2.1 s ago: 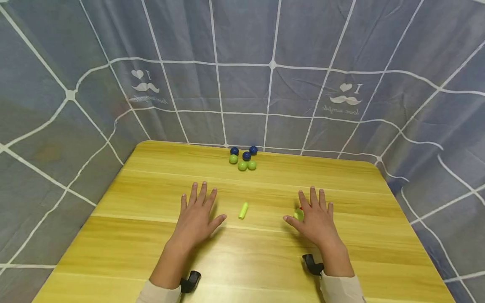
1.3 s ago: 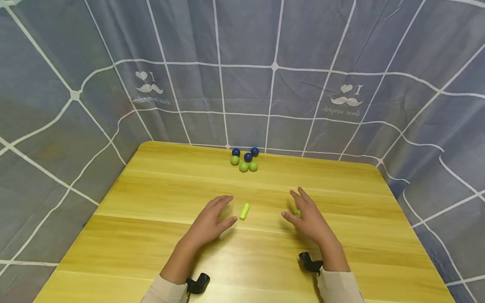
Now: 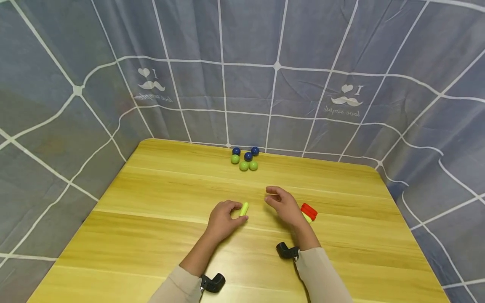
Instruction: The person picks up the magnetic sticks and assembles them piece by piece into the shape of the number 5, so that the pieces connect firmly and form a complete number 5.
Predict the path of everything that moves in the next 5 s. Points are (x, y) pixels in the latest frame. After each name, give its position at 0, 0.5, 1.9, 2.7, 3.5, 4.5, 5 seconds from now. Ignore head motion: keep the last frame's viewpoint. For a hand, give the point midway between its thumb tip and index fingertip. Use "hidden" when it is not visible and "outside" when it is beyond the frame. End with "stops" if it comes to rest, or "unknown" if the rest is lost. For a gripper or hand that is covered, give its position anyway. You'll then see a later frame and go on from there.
green magnetic ball: (253, 166) (253, 166) (253, 166) (256, 170) (260, 181) (261, 201) (259, 209)
right hand: (264, 194) (262, 183) (253, 166) (254, 169) (259, 181) (259, 201) (257, 209)

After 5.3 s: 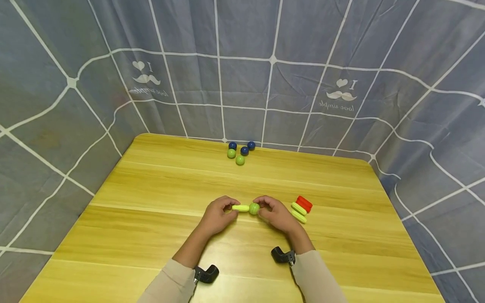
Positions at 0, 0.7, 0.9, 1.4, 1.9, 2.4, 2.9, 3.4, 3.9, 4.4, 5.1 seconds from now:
green magnetic ball: (240, 160) (240, 160) (240, 160) (240, 160) (240, 160) (240, 160) (240, 160) (241, 159) (245, 162) (246, 165) (238, 171)
left hand: (236, 209) (237, 209) (237, 208) (237, 207) (237, 205) (235, 180) (237, 164) (243, 158) (244, 161) (244, 164) (237, 170)

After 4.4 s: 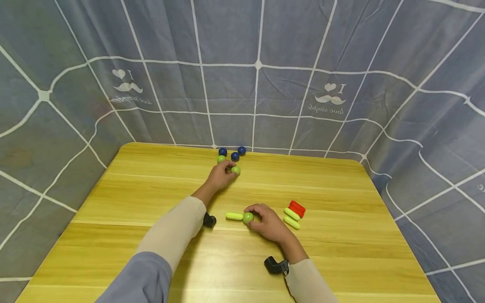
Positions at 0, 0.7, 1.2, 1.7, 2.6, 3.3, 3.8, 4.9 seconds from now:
green magnetic ball: (236, 171) (227, 177) (222, 190) (219, 205) (220, 215) stops
left hand: (234, 169) (227, 176) (222, 189) (221, 204) (220, 215) stops
right hand: (243, 218) (243, 219) (243, 219) (243, 218) (243, 218) (245, 214) (276, 215) (284, 230)

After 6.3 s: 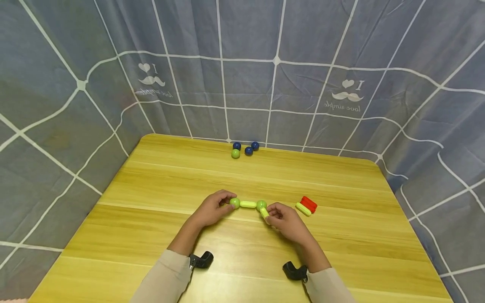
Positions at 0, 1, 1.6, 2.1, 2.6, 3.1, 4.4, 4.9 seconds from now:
lime green magnetic stick: (249, 205) (254, 196) (253, 195) (253, 195) (251, 195) (253, 197) stops
green magnetic ball: (261, 205) (266, 197) (266, 197) (266, 197) (266, 195) (265, 198) (265, 202) (265, 202)
green magnetic ball: (235, 203) (240, 195) stops
lime green magnetic stick: (265, 215) (243, 208) (240, 208) stops
left hand: (233, 202) (238, 194) stops
right hand: (263, 217) (242, 208) (238, 206) (239, 206) (244, 204) (261, 194) (255, 202) (255, 202)

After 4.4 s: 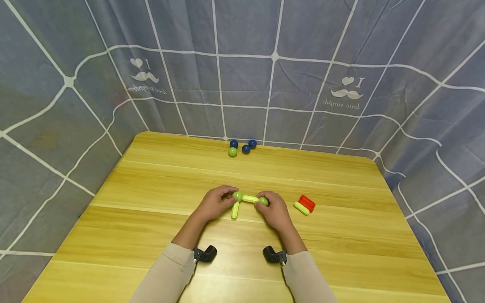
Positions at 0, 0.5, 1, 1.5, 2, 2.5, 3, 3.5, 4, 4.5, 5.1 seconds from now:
green magnetic ball: (233, 151) (233, 151) (233, 151) (233, 151) (233, 151) (233, 151) (233, 152) (233, 152) (234, 154) (232, 159) (228, 170)
left hand: (236, 196) (235, 196) (233, 193) (227, 178) (227, 164) (228, 153) (231, 150) (233, 150) (232, 154) (229, 158) (226, 169)

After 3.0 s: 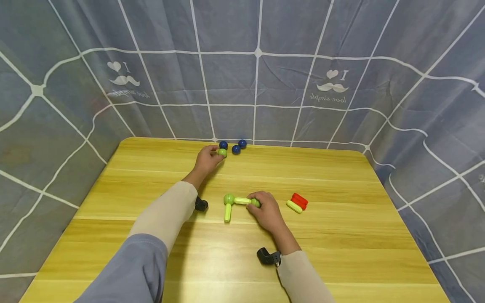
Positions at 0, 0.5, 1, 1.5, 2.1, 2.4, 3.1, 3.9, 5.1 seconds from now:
green magnetic ball: (222, 153) (222, 153) (223, 156) (220, 161) (217, 171) (216, 182) (214, 210) (223, 230) (227, 227)
left hand: (219, 151) (222, 151) (221, 155) (218, 160) (215, 171) (215, 182) (214, 210) (222, 232) (226, 230)

